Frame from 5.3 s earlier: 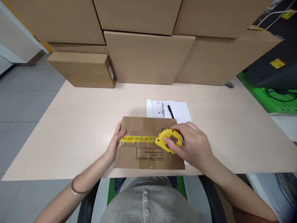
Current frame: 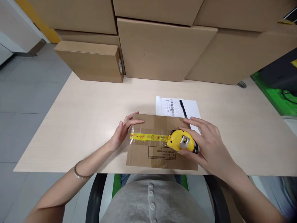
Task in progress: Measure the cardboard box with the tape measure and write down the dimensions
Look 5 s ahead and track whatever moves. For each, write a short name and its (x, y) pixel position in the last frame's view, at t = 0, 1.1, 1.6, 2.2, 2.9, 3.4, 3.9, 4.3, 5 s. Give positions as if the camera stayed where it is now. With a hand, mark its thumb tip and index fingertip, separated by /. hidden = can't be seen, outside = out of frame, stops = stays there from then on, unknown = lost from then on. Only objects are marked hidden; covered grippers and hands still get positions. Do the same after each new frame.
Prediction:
SF Express cardboard box: (160, 141) (161, 140) (160, 140) (164, 136) (169, 130) (164, 135) (168, 130) (170, 129) (166, 135)
yellow tape measure: (181, 141) (210, 136) (203, 138) (220, 118) (233, 166) (148, 124) (219, 123) (230, 124) (168, 123)
left hand: (122, 120)/(142, 123) (132, 133)/(141, 124) (132, 133)/(140, 123) unknown
right hand: (181, 148)/(177, 129) (209, 143)/(205, 128) (199, 147)/(195, 132) (204, 117)/(208, 114) (233, 173)/(223, 154) (145, 140)/(131, 121) (213, 130)/(207, 116) (226, 130)/(220, 118) (167, 130)/(165, 119)

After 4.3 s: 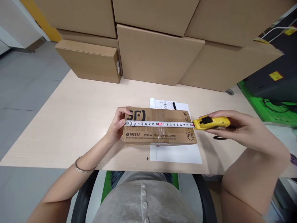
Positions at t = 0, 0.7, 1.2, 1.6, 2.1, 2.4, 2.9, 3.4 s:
SF Express cardboard box: (159, 126) (156, 132) (154, 124) (157, 138) (161, 140) (160, 140) (161, 137) (162, 138)
yellow tape measure: (212, 123) (158, 120) (217, 123) (187, 105) (170, 108) (156, 108) (194, 110) (188, 111)
left hand: (126, 120)/(127, 116) (123, 121)/(128, 116) (121, 136)/(120, 111) (150, 180)/(151, 138) (130, 112)/(148, 102) (135, 103)/(152, 107) (147, 110)/(154, 107) (147, 110)/(155, 107)
right hand: (209, 129)/(204, 118) (156, 126)/(155, 116) (211, 121)/(209, 122) (187, 102)/(183, 103) (165, 118)/(167, 98) (151, 118)/(149, 102) (190, 120)/(193, 104) (183, 120)/(186, 110)

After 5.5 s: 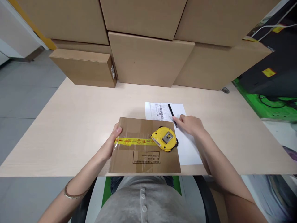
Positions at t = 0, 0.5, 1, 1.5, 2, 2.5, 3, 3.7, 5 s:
SF Express cardboard box: hidden (145, 144) (143, 146) (138, 145) stops
black pen: (173, 115) (180, 105) (192, 120) (197, 127) (190, 142) (189, 143) (190, 142) stops
right hand: (173, 117)/(182, 123) (175, 113)/(175, 119) (169, 125)/(177, 128) (172, 132)/(180, 136) (167, 146)/(175, 150) (167, 147)/(174, 150) (168, 146)/(174, 150) (168, 146)/(176, 149) (169, 144)/(178, 149)

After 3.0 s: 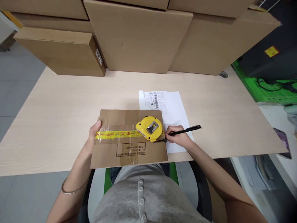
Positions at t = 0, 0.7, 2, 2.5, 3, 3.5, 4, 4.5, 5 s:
yellow tape measure: (150, 128) (150, 128) (150, 128) (150, 128) (150, 128) (133, 130) (126, 129) (179, 126) (180, 128)
black pen: (184, 131) (184, 131) (184, 129) (176, 116) (155, 117) stops
left hand: (102, 118)/(99, 124) (102, 119)/(101, 123) (102, 118)/(108, 123) (102, 118)/(111, 122) unknown
right hand: (163, 136)/(169, 138) (163, 135)/(171, 138) (164, 134)/(173, 137) (167, 122)/(175, 131) (170, 114)/(173, 115) (129, 139)/(131, 118) (129, 135)/(118, 121) (180, 134)/(176, 119) (173, 136)/(174, 125)

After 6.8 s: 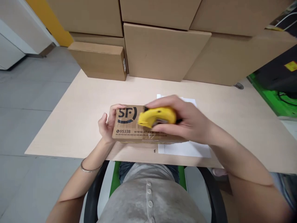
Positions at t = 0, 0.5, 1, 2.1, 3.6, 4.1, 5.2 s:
SF Express cardboard box: (148, 129) (150, 126) (150, 124) (148, 120) (148, 133) (151, 131) (152, 129)
yellow tape measure: (157, 117) (163, 117) (204, 122) (149, 135) (143, 103) (183, 107) (174, 95)
left hand: (105, 113)/(122, 110) (116, 116)/(121, 112) (115, 118)/(121, 111) (104, 116)/(119, 106) (126, 96)/(142, 99) (135, 105)/(143, 101) (118, 164)/(133, 124)
right hand: (155, 127)/(147, 109) (161, 126)/(150, 115) (197, 128)/(196, 116) (149, 136)/(146, 127) (137, 111)/(135, 102) (177, 116)/(180, 108) (166, 94)/(171, 93)

